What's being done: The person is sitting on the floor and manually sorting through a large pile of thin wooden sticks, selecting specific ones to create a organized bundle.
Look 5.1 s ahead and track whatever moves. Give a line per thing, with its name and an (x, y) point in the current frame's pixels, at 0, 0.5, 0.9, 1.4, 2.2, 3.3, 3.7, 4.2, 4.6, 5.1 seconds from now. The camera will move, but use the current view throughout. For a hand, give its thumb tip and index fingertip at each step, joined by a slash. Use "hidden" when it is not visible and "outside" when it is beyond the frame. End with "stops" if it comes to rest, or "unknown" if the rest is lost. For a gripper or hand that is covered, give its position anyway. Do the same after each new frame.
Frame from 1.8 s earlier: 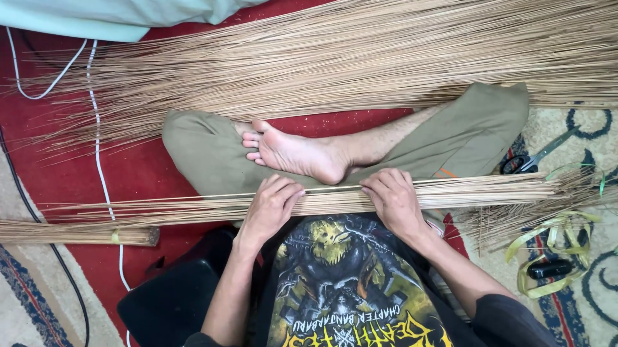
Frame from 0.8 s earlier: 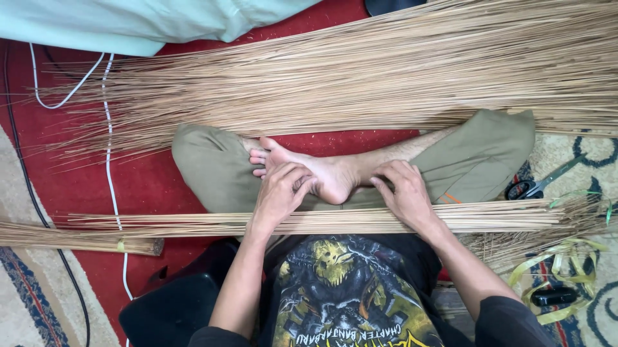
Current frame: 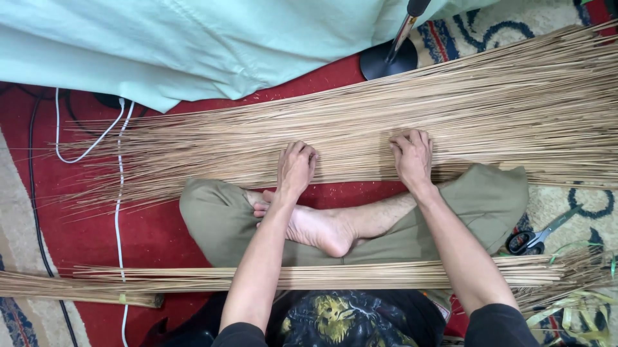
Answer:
thin wooden stick: hidden hidden hidden (352, 151) (338, 221) hidden hidden hidden hidden hidden
left hand: (316, 157)/(315, 156) (318, 161)/(316, 158) (319, 158)/(317, 157) (318, 155)/(319, 154) (286, 232)/(285, 228) (311, 274)/(310, 273) (311, 277)/(313, 271) (314, 274)/(316, 265) (316, 239)/(319, 233) (317, 173)/(317, 172)
right hand: (392, 146)/(391, 141) (385, 148)/(387, 148) (386, 147)/(387, 147) (391, 148)/(392, 144) (403, 216)/(403, 212) (376, 275)/(378, 271) (375, 276)/(377, 269) (375, 272)/(378, 262) (377, 229)/(376, 224) (387, 166)/(387, 160)

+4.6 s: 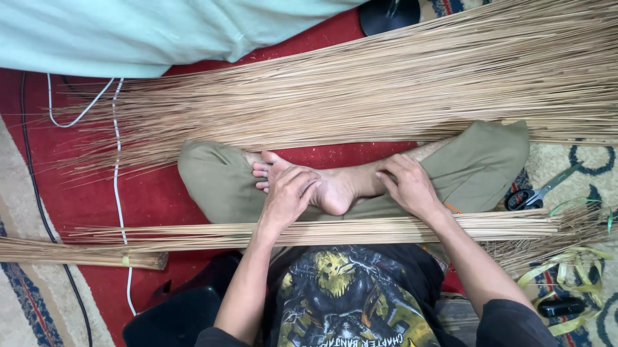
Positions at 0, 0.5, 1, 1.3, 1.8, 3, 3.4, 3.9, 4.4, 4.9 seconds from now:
left hand: (319, 183)/(321, 178) (318, 126)/(317, 124) (315, 122)/(315, 117) (316, 123)/(316, 116) (315, 123)/(316, 116) (313, 116)/(314, 112) (313, 114)/(314, 109) (311, 111)/(312, 110) (294, 128)/(298, 122) (332, 192)/(330, 180)
right hand: (378, 176)/(377, 171) (388, 118)/(387, 112) (366, 107)/(369, 101) (364, 104)/(366, 101) (376, 99)/(376, 100) (393, 98)/(391, 96) (390, 96)/(390, 95) (390, 97)/(391, 97) (421, 109)/(421, 107) (369, 178)/(369, 173)

